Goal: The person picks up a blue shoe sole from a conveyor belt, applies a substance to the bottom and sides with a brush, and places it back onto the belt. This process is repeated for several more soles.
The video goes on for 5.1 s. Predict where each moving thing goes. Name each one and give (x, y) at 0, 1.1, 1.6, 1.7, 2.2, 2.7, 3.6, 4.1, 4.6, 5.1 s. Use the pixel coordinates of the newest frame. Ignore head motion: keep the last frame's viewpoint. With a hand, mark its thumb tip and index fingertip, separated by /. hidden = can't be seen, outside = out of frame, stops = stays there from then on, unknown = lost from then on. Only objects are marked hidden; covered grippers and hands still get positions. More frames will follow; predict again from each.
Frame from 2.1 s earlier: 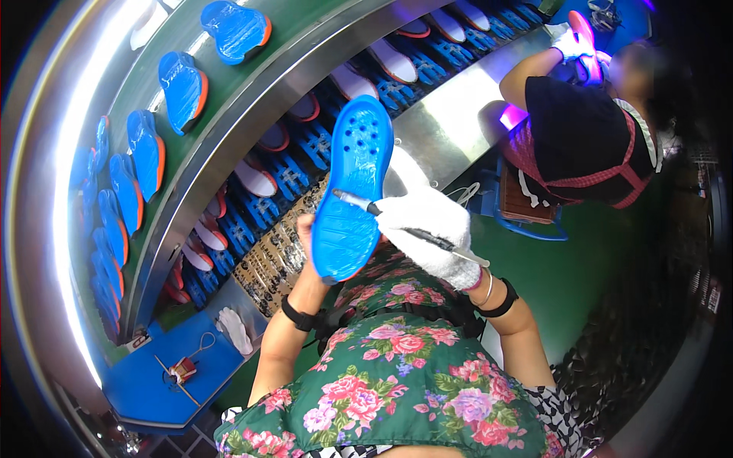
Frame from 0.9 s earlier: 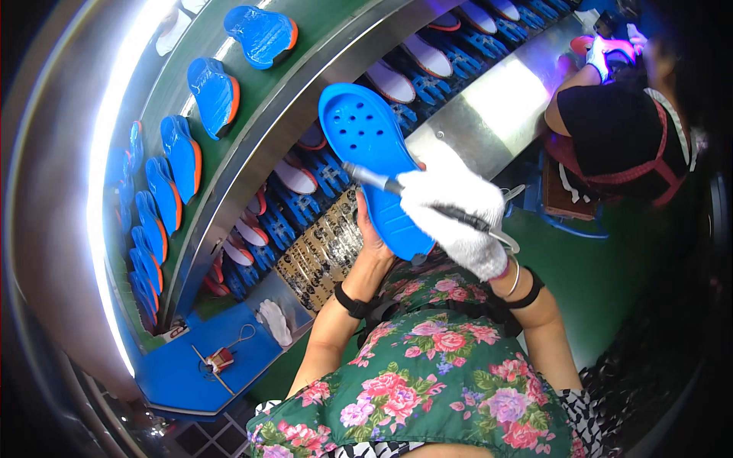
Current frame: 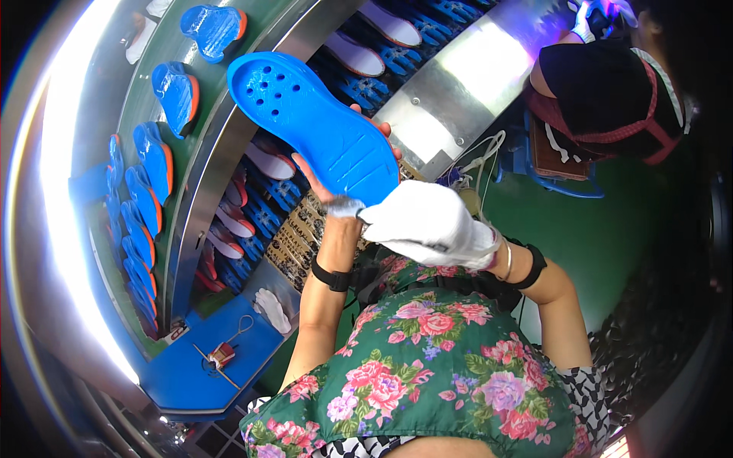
blue shoe sole with orange edge: (317, 128) (371, 124) (371, 117) (365, 115) (389, 120) (323, 74) (200, 11) stops
blue shoe sole with orange edge: hidden hidden hidden hidden hidden hidden outside outside (256, 121) (359, 189)
black-handled glue brush with tube: (387, 222) (398, 248) (403, 214) (396, 232) (442, 132) (496, 144) (450, 159) (451, 168) (444, 165) (369, 188)
left hand: (284, 158)/(356, 108) (315, 147)/(396, 118) (310, 148)/(396, 113) (310, 141)/(395, 106) (341, 128)/(403, 119) (251, 126)/(361, 66) outside outside (251, 132)/(274, 70) (295, 183)/(355, 151)
right hand: (385, 233)/(373, 223) (403, 258)/(391, 250) (401, 235)/(397, 228) (396, 234)/(393, 228) (438, 142)/(431, 127) (500, 165)/(502, 156) (450, 164)/(445, 151) (449, 172)/(444, 162) (434, 168)/(427, 158) (373, 201)/(368, 186)

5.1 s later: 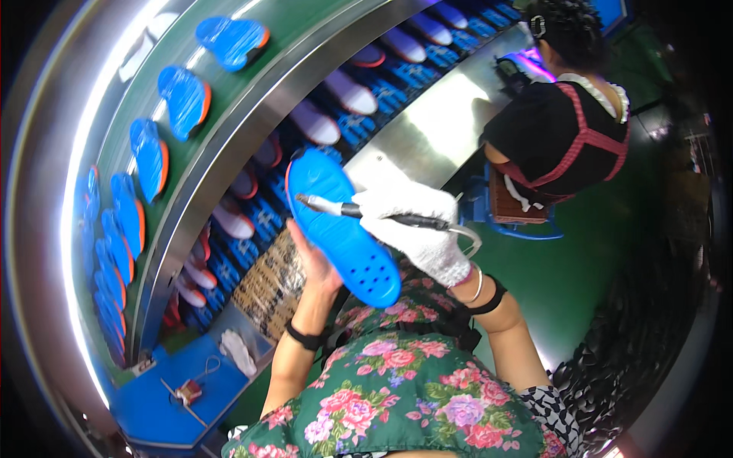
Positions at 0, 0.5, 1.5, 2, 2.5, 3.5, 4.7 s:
blue shoe sole with orange edge: (341, 229) (342, 225) (314, 218) (299, 211) (276, 206) (307, 195) (344, 215)
black-handled glue brush with tube: (369, 213) (346, 203) (340, 217) (335, 254) (349, 240) (353, 279) (377, 218)
left hand: (281, 224)/(335, 198) (289, 225)/(333, 190) (259, 229)/(316, 197) (245, 221)/(324, 198) (229, 224)/(298, 193) (240, 183)/(325, 172) (302, 205)/(347, 195)
right hand: (371, 224)/(368, 211) (343, 234)/(330, 220) (345, 236)/(332, 227) (341, 264)/(332, 257) (351, 261)/(343, 250) (356, 290)/(346, 282) (381, 229)/(377, 218)

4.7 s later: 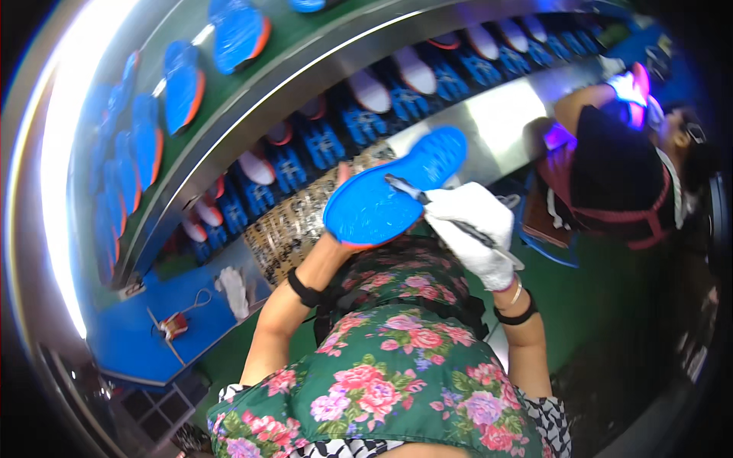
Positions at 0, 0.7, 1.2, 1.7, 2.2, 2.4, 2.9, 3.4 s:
blue shoe sole with orange edge: (395, 189) (395, 167) (394, 175) (376, 143) (366, 121) (369, 119) (385, 118) (412, 136)
black-handled glue brush with tube: (435, 207) (441, 160) (440, 166) (412, 192) (424, 196) (414, 222) (429, 214) (416, 260)
left hand: (353, 166)/(402, 170) (358, 174)/(409, 168) (360, 184)/(402, 174) (345, 152)/(412, 142) (332, 133)/(416, 121) (330, 131)/(421, 120) (333, 129)/(423, 127) (358, 133)/(440, 141)
right hand: (435, 218)/(436, 207) (442, 185)/(439, 164) (436, 195)/(437, 180) (417, 210)/(413, 193) (424, 214)/(423, 198) (410, 239)/(405, 227) (419, 237)/(421, 229) (414, 274)/(407, 264)

